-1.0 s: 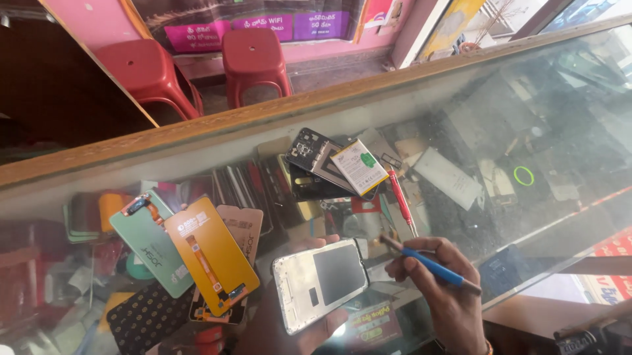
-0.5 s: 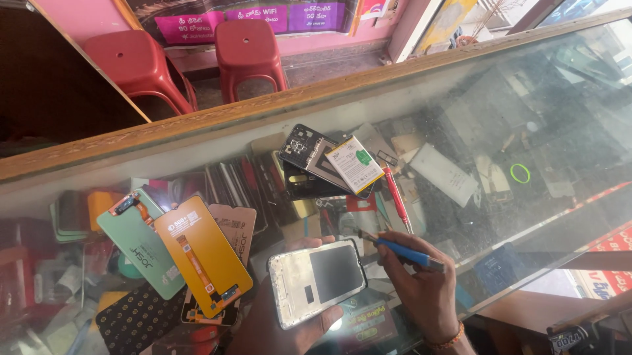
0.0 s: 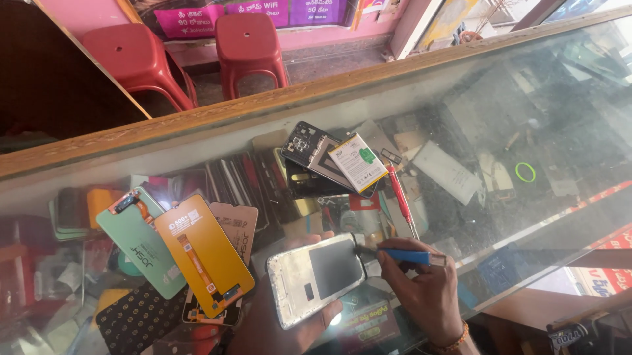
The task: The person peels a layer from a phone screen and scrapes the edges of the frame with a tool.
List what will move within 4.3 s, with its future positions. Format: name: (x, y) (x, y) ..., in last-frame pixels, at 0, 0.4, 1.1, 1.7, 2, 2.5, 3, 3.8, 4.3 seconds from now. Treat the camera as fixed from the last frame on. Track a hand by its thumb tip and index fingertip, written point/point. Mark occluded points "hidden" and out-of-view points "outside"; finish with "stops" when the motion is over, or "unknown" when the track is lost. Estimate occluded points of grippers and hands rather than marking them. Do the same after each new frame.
blue-handled scraping tool: (403, 255) (399, 253) (400, 255) (381, 259) (351, 269) (335, 274) (339, 293) (355, 274) (454, 241)
left hand: (329, 308)/(318, 248) (333, 311)/(310, 254) (334, 309)/(312, 256) (339, 307)/(311, 253) (335, 314)/(312, 252) (327, 313)/(314, 249) (332, 318)/(305, 263) (343, 315)/(319, 260) (280, 251)/(315, 231)
right hand: (381, 256)/(384, 247) (376, 250)/(378, 238) (377, 240)/(377, 243) (356, 246)/(356, 241) (325, 265)/(322, 252) (307, 287)/(304, 274) (323, 312)/(329, 310) (340, 292)/(360, 292) (437, 232)/(422, 237)

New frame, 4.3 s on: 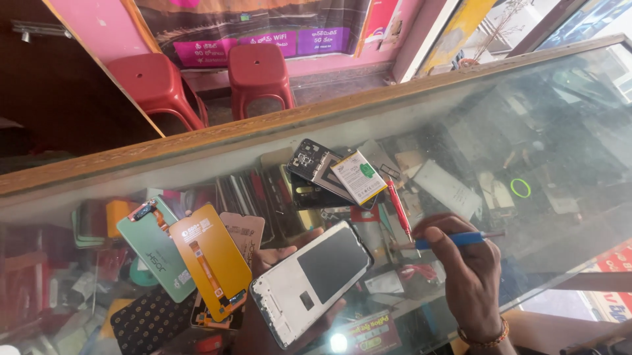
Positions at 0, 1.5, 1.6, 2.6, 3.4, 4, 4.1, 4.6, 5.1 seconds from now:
silver and black phone frame: (312, 283) (307, 251) (307, 249) (301, 247) (275, 258) (216, 258) (230, 270) (303, 301) (300, 305)
blue-handled scraping tool: (451, 240) (430, 249) (399, 243) (342, 248) (354, 249) (398, 268) (386, 267) (374, 263) (381, 296)
left hand: (289, 250)/(321, 232) (304, 250)/(313, 241) (305, 245)/(302, 220) (301, 245)/(293, 222) (264, 227)/(266, 207) (166, 221)/(183, 208) (184, 235)/(200, 218) (272, 286)/(272, 263) (253, 341)/(240, 299)
right hand: (435, 231)/(422, 237) (429, 223)/(396, 233) (396, 239)/(381, 230) (337, 259)/(335, 239) (321, 240)/(320, 221) (377, 277)/(387, 276) (376, 274)/(388, 267) (361, 309)/(369, 258) (315, 352)/(349, 268)

